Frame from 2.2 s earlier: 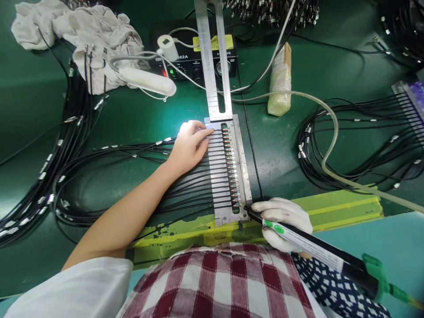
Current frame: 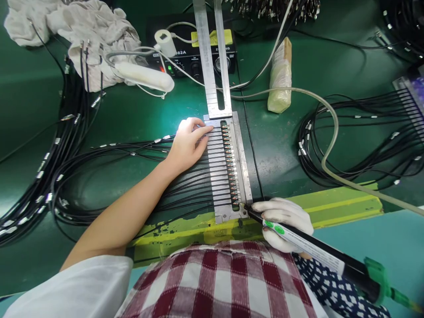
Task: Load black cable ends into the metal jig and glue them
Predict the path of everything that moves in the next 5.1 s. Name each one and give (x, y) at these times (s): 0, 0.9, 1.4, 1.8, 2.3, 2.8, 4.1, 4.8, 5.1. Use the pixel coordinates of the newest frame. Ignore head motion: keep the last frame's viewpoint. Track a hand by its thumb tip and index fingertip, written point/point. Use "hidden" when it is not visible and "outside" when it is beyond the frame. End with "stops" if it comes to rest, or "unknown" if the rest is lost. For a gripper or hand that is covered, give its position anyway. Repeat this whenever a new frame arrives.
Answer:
black glue syringe with green cap: (315, 250) (318, 252) (316, 250) (315, 248) (326, 197) (405, 163) (372, 125) hidden hidden
tape-wrapped beige syringe holder: (280, 77) (280, 77) (280, 77) (280, 77) (280, 77) (286, 81) (250, 160) (280, 76) (279, 76)
left hand: (207, 137)/(215, 129) (207, 137)/(216, 129) (207, 137)/(215, 130) (207, 137)/(214, 129) (208, 138)/(214, 130) (301, 78)/(293, 57) (225, 187)/(251, 157) (205, 148)/(199, 126) (207, 149)/(201, 127)
right hand: (263, 227)/(262, 220) (265, 229)/(263, 222) (263, 226)/(262, 220) (263, 226)/(262, 218) (323, 190)/(308, 183) outside/(398, 147) (361, 128)/(290, 109) (276, 54)/(285, 54) outside

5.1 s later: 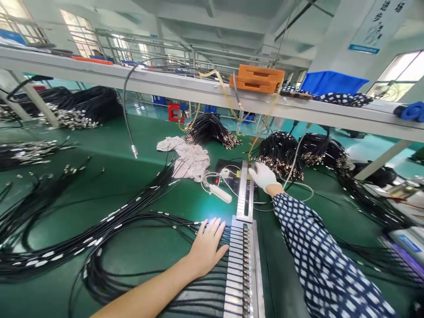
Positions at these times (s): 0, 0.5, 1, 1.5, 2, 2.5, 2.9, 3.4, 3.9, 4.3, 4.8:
slotted metal jig with hinged lid: (243, 269) (246, 296) (242, 278) (243, 279) (251, 272) (299, 302) outside (370, 237) (340, 210) stops
looped bundle of black cables: (149, 256) (149, 256) (149, 256) (149, 256) (149, 256) (177, 312) (319, 262) (308, 231) (301, 212) stops
silver UV curing lamp: (412, 243) (412, 243) (412, 243) (412, 243) (412, 243) (412, 243) (412, 243) (412, 243) outside (415, 238) (357, 205)
left hand: (227, 245)/(227, 224) (224, 238)/(224, 221) outside outside outside (112, 283)/(125, 285) (286, 227)/(289, 231) (250, 240)/(248, 235) (249, 240)/(247, 238) (248, 239)/(247, 238) (247, 237)/(246, 238)
right hand: (251, 170)/(254, 166) (270, 208)/(267, 203) outside outside outside/(262, 297) outside outside unknown

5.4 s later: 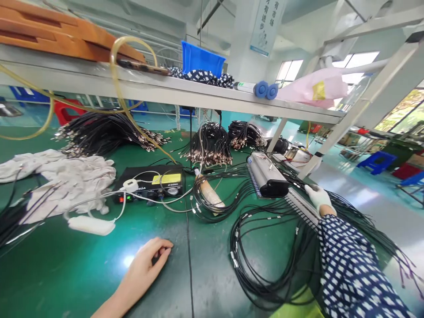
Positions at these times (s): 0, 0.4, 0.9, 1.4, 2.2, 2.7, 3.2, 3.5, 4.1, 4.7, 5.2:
slotted metal jig with hinged lid: (303, 208) (327, 223) (327, 223) (327, 223) (316, 235) (282, 313) outside outside hidden (151, 294) outside
looped bundle of black cables: (272, 252) (272, 252) (272, 252) (272, 252) (259, 267) outside outside outside outside outside outside
left hand: (171, 248)/(172, 248) (200, 239)/(196, 248) (199, 238)/(196, 246) (200, 238)/(196, 246) outside/(235, 297) outside unknown
right hand: (303, 182)/(305, 181) (268, 160)/(271, 159) (270, 159)/(271, 159) (268, 157)/(269, 156) (317, 228)/(324, 223) outside/(302, 278) outside outside (129, 282)/(156, 276) (164, 160)/(168, 159) (168, 244)/(167, 233)

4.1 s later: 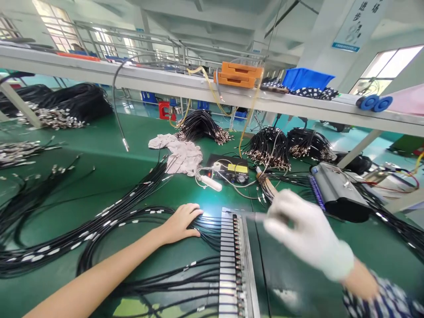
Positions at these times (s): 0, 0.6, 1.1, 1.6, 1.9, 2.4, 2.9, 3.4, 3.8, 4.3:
slotted metal jig with hinged lid: (237, 265) (237, 241) (238, 269) stops
looped bundle of black cables: (149, 256) (160, 234) (159, 268) (154, 270) (152, 270) (169, 270) (143, 270) (142, 269) (150, 257) (152, 248)
left hand: (201, 237)/(205, 213) (205, 234)/(198, 220) (184, 229)/(176, 227) (174, 235)/(172, 230) (173, 244)/(174, 234) (198, 219)/(188, 227) outside/(182, 262) (184, 302)/(175, 301) (184, 277)/(167, 294) (180, 247)/(190, 223)
right hand: (264, 216)/(272, 222) (240, 155)/(241, 155) (241, 217)/(239, 209) stops

